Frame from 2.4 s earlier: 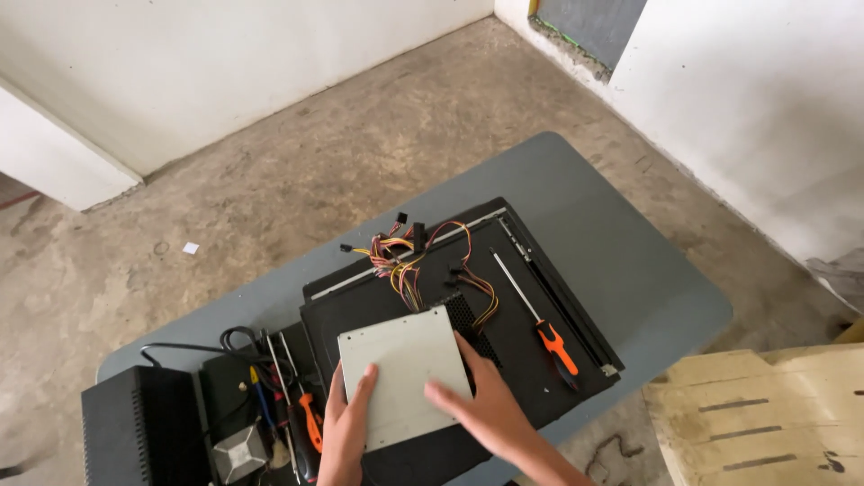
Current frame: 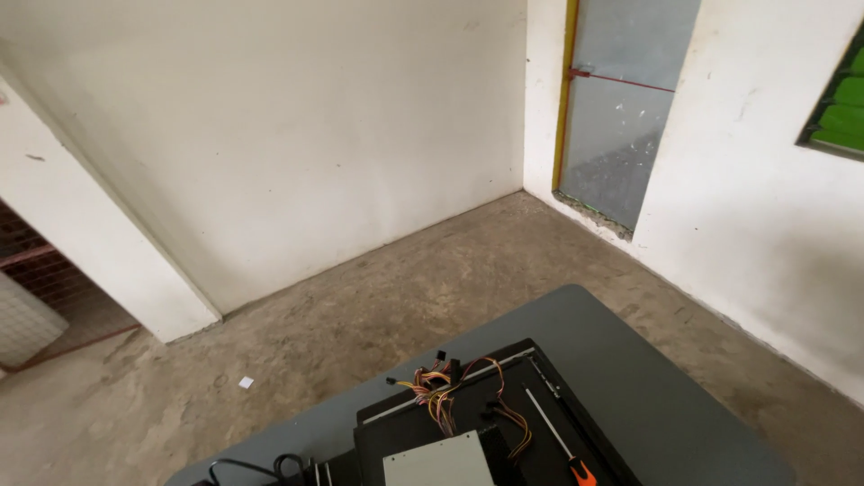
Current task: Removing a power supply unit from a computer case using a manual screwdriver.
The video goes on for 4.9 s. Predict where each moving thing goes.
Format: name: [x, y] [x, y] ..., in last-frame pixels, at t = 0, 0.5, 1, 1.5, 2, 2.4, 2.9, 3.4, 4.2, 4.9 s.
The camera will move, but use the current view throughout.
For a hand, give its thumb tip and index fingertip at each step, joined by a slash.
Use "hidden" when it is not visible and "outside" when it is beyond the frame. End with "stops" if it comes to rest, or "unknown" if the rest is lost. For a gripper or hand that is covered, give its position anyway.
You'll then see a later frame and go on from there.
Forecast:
grey metal power supply cover: hidden [446, 479] [446, 479] [452, 485] [440, 482] [441, 482] [443, 485] [435, 485] [439, 476] [430, 471]

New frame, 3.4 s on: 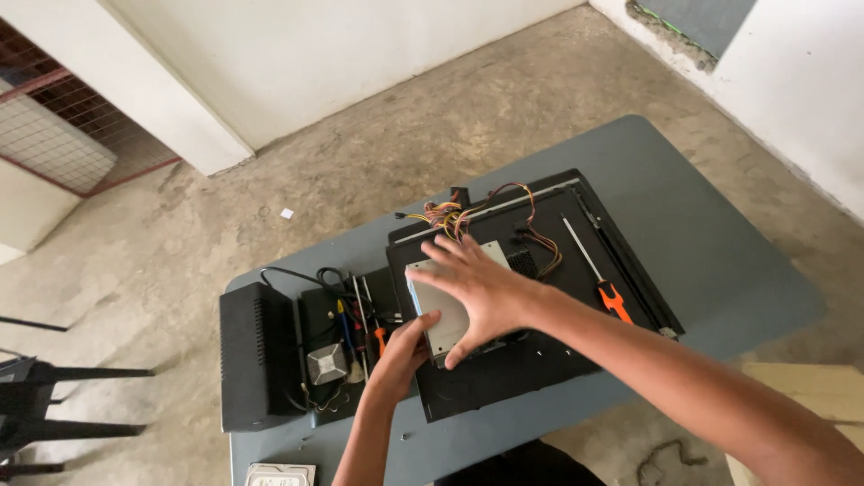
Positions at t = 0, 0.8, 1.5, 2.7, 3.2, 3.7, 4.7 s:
grey metal power supply cover: [456, 302] [460, 295] [452, 291] [466, 301] [471, 297] [469, 295] [478, 266]
power supply unit with coloured wires: [462, 308] [465, 305] [464, 302] [472, 308] [477, 306] [475, 304] [485, 338]
left hand: [435, 313]/[438, 326] [435, 297]/[445, 300] [413, 308]/[435, 304] [432, 295]/[417, 343] [433, 303]/[437, 315] [432, 302]/[436, 310] [430, 286]/[439, 277]
right hand: [451, 368]/[410, 271] [483, 292]/[485, 285] [521, 255]/[488, 276] [524, 288]/[516, 311] [508, 282]/[507, 309] [506, 283]/[507, 301] [526, 279]/[532, 237]

